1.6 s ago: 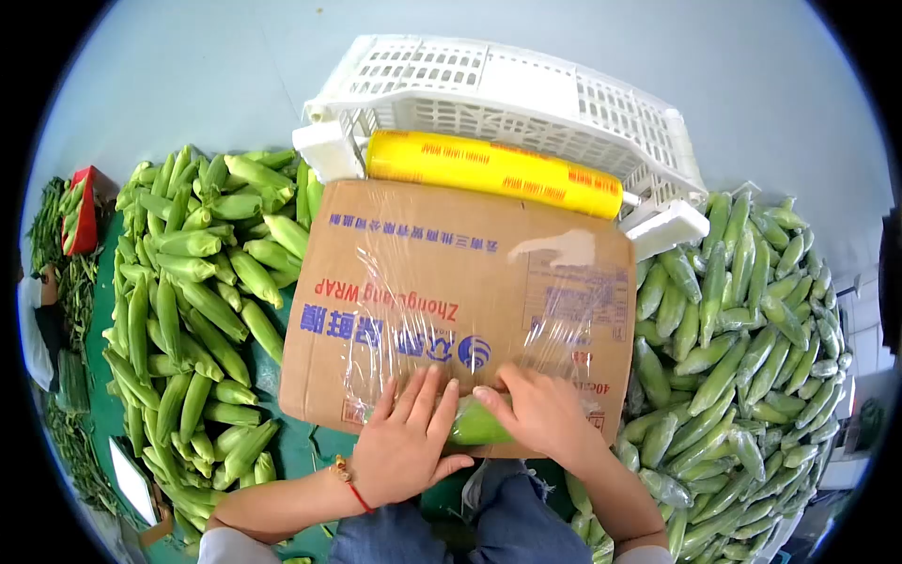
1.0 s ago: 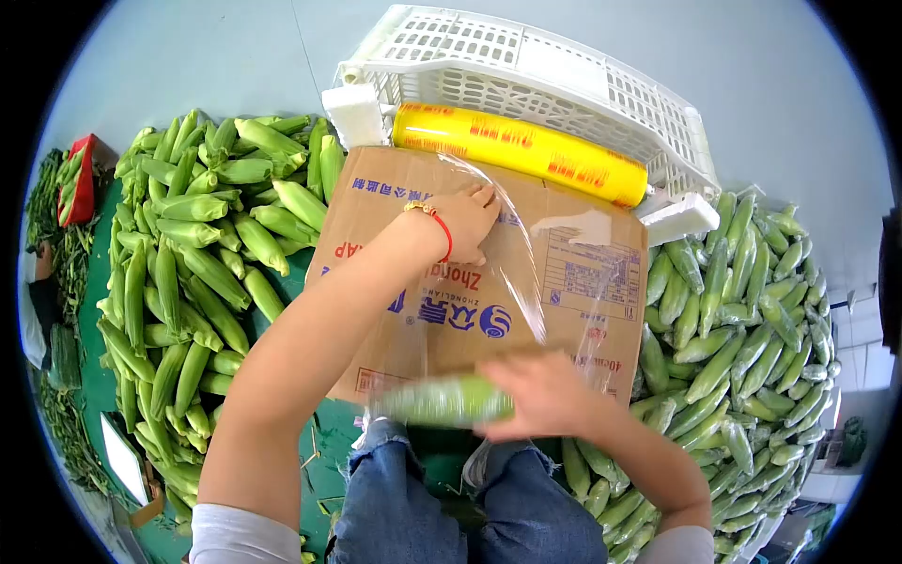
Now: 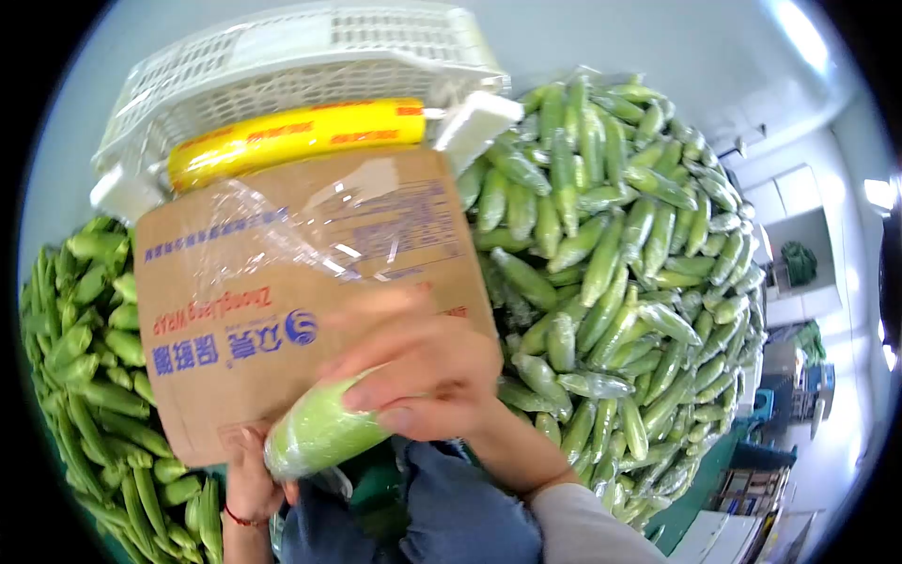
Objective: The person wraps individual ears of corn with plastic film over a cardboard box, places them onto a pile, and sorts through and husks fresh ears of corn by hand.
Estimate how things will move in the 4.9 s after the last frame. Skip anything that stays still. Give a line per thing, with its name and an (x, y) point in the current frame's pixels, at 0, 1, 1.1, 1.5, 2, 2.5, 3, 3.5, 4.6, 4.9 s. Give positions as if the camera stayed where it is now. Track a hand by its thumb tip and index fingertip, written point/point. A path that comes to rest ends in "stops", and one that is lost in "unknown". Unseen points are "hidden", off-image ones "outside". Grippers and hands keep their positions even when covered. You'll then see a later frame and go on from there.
green ear of corn: hidden hidden hidden (97, 299) (111, 256) (119, 250) (47, 328) (162, 555) hidden hidden
green ear of corn: hidden hidden hidden hidden (113, 245) (113, 245) (113, 245) (113, 245) (168, 251) (162, 255)
left hand: (235, 422)/(281, 431) (223, 482)/(197, 450) (244, 512)/(206, 488) (252, 526)/(213, 501) (155, 240)/(130, 229) (162, 236)/(138, 231) (120, 310)/(88, 311) outside (138, 330)/(153, 324) (138, 341)/(151, 324)
right hand: (371, 424)/(340, 379) (753, 266)/(752, 260) (740, 247)/(736, 237) (413, 361)/(400, 322) (321, 390)/(286, 363) (335, 390)/(301, 367) (317, 386)/(288, 364) (308, 379)/(274, 359) (143, 286)/(161, 264) (141, 290)/(158, 277)

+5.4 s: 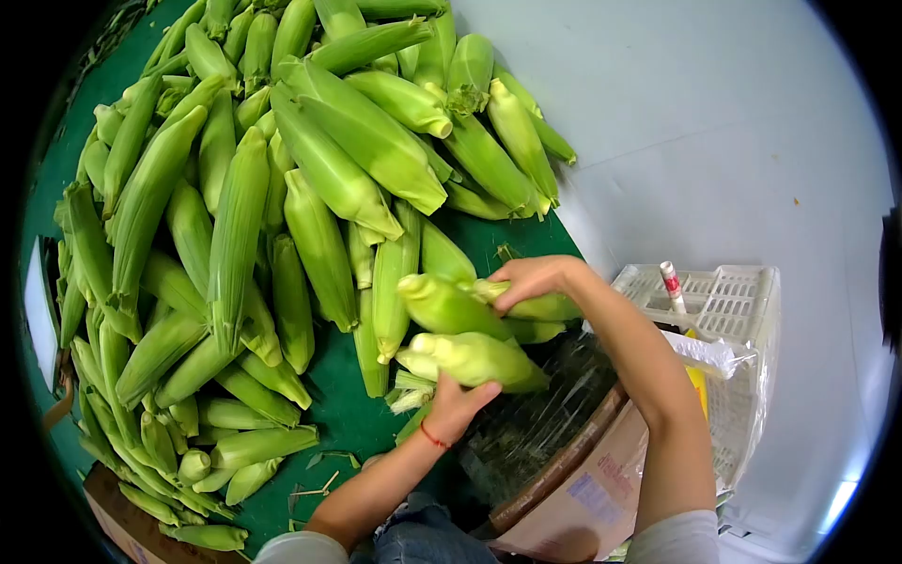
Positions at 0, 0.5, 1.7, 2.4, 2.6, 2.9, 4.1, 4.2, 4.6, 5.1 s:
bunch of green corn ears: (468, 345) (205, 507) hidden hidden hidden hidden hidden hidden hidden hidden
green ear of corn: (536, 302) (299, 498) hidden hidden hidden hidden hidden hidden hidden hidden
pair of green corn ears: hidden (425, 379) (342, 460) hidden hidden hidden hidden hidden hidden hidden
green ear of corn: (474, 363) (474, 363) (474, 363) (476, 364) (496, 340) (512, 361) (259, 506) (266, 509) hidden hidden
green ear of corn: hidden (513, 324) (513, 324) (513, 324) (513, 324) (515, 323) (225, 507) (233, 520) hidden hidden
clump of corn husk scraps: (410, 392) (410, 392) (410, 392) (392, 390) (374, 440) (389, 471) (344, 473) (386, 466) (401, 463) (408, 458)
loose green husk leaf: hidden (532, 280) (532, 280) (532, 280) (532, 280) (532, 280) (532, 280) (532, 280) (532, 280) (511, 316)
thin husk strip: hidden hidden hidden hidden hidden hidden (455, 388) (455, 388) (509, 355) (501, 344)
left hand: (498, 387)/(474, 342) (187, 518)/(210, 480) (310, 500)/(278, 469) (459, 386)/(462, 349) (508, 364)/(488, 333) (516, 387)/(500, 343) (276, 547)/(233, 511) (328, 523)/(316, 498) (476, 355)/(481, 347) (467, 344)/(469, 332)
right hand: (497, 316)/(494, 305) (250, 506)/(253, 474) (335, 485)/(335, 464) (379, 412)/(391, 398) (374, 456)/(382, 443) (388, 474)/(395, 457) (341, 477)/(336, 452) (383, 468)/(380, 449) (396, 465)/(408, 452) (407, 465)/(409, 453)

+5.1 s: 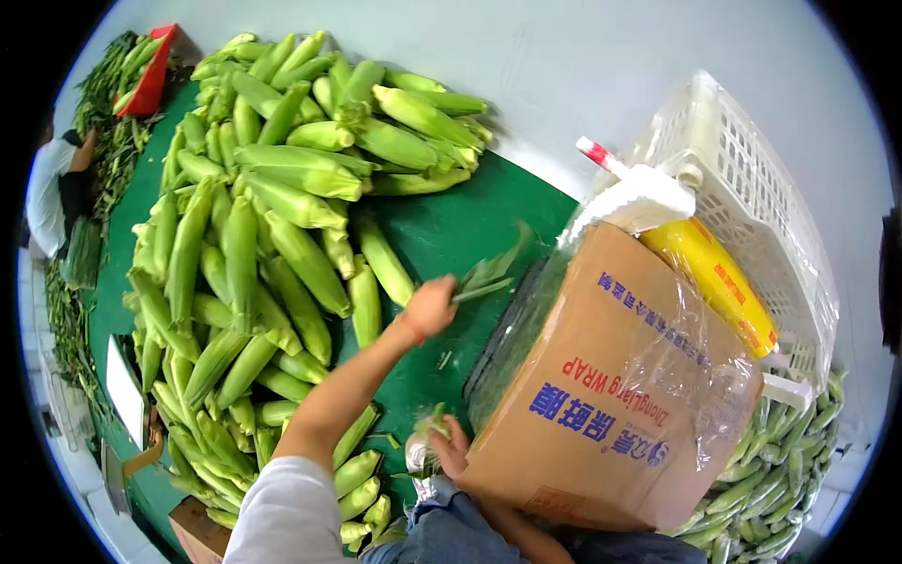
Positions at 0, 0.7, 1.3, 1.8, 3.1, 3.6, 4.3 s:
left hand: (453, 300)/(451, 289) (206, 500)/(213, 481) (238, 483)/(220, 461) (394, 330)/(365, 322) unknown
right hand: (432, 432)/(435, 421) (435, 491)/(429, 459) (429, 506)/(429, 491) outside unknown

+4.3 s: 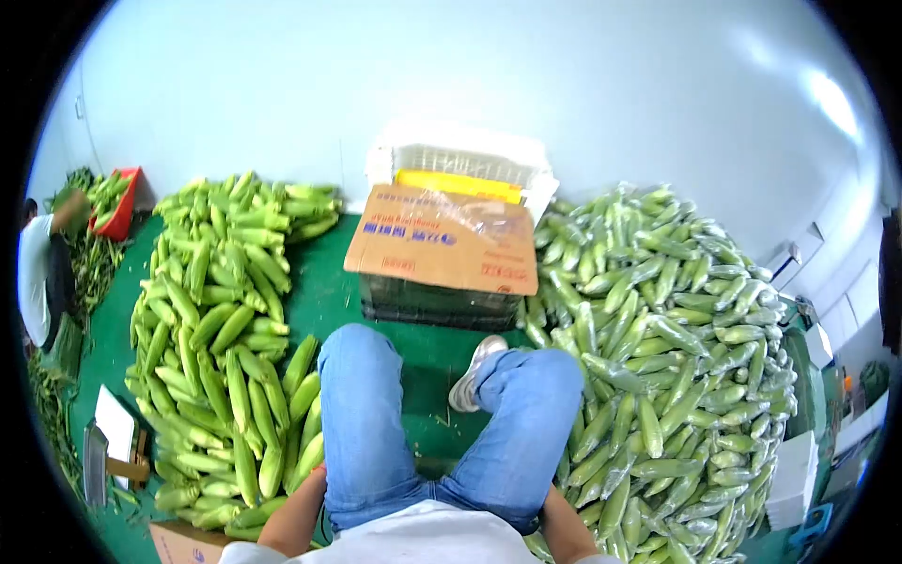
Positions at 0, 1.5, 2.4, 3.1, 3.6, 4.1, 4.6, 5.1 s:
flat printed cardboard box: (444, 240) (440, 285) (428, 301) stops
left hand: (350, 453)/(347, 453) (405, 206)/(399, 203) (389, 276)/(386, 266) (296, 405)/(290, 391) (305, 453)/(292, 435) (303, 426)/(293, 414) (243, 374)/(238, 364) (211, 320)/(185, 316)
right hand: (499, 451)/(504, 445) (492, 215)/(498, 219) (483, 294)/(482, 287) (511, 344)/(508, 346) (513, 349)/(512, 349) (514, 348)/(511, 348) (516, 349)/(513, 348) (521, 351)/(519, 352)

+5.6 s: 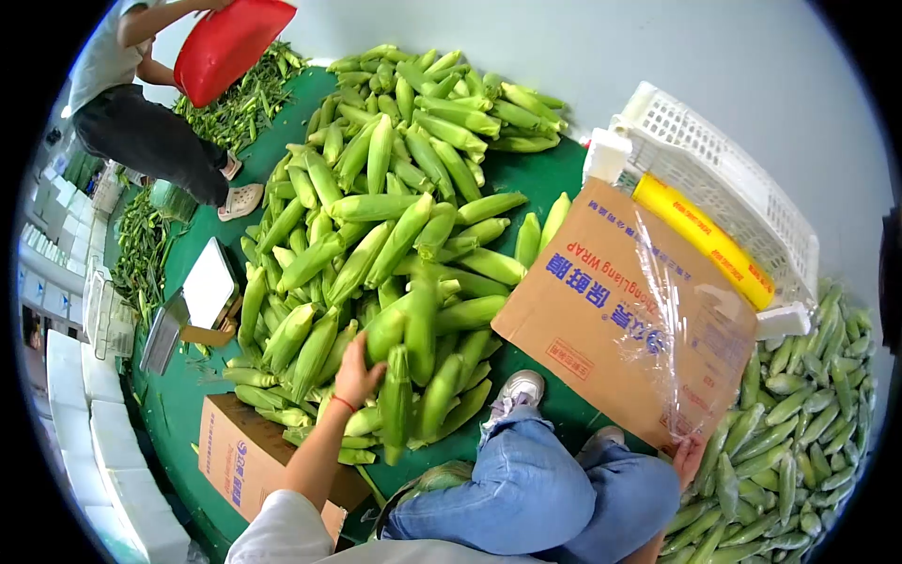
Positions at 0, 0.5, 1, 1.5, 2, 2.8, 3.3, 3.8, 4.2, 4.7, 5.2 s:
green ear of corn: (388, 327) (476, 377) (664, 372) (516, 364) (663, 413) (650, 378) (661, 361) (653, 334) (698, 427) (666, 411) (742, 412)
left hand: (381, 363)/(359, 330) (463, 413)/(452, 360) (638, 387)/(663, 349) (502, 403)/(508, 345) (646, 424)/(681, 400) (643, 341)/(642, 335) (671, 369)/(673, 347) (657, 307)/(684, 268) (709, 363)/(732, 323) (616, 338)/(617, 347) (689, 437)/(687, 393)
right hand: (687, 441)/(686, 437) (688, 440)/(687, 437) (698, 434)/(694, 429) (659, 449)/(657, 445) (697, 458)/(696, 449) (681, 380)/(685, 379) (656, 393)/(680, 359) (656, 363)/(676, 334) (699, 435)/(676, 423) (698, 433)/(702, 406) (781, 422)/(776, 381)

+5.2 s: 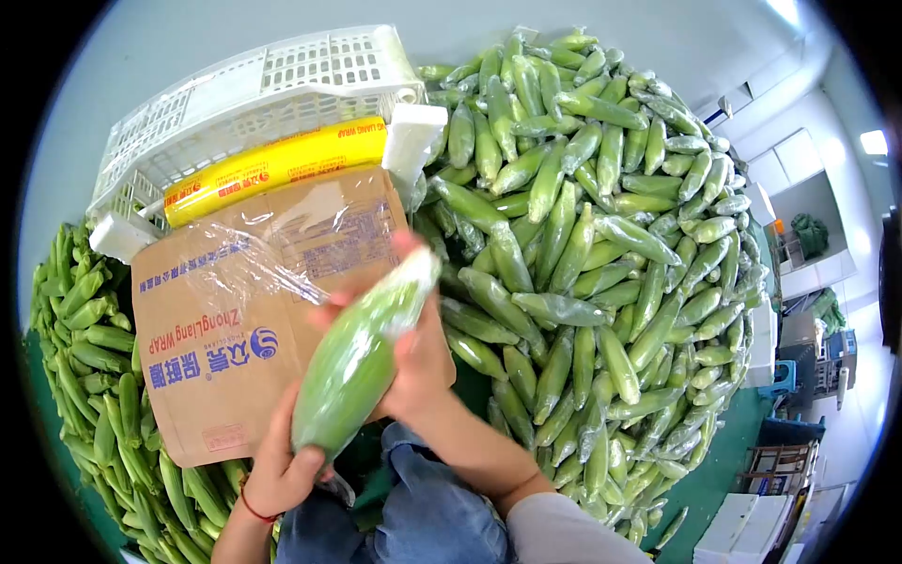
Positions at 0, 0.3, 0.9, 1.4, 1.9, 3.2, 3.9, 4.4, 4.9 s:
green ear of corn: (359, 352) (484, 320) hidden hidden hidden hidden hidden hidden hidden
green ear of corn: hidden hidden hidden hidden hidden hidden hidden (138, 487) (277, 391)
left hand: (319, 448)/(300, 381) (355, 417)/(357, 365) (175, 421)/(158, 401) (185, 418)/(180, 399) (209, 392)/(173, 357) (215, 495)/(198, 493) unknown
right hand: (398, 336)/(373, 259) (509, 292)/(471, 291) (643, 215)/(626, 207) (421, 342)/(435, 298) (392, 333)/(388, 295) (437, 385)/(441, 381) unknown

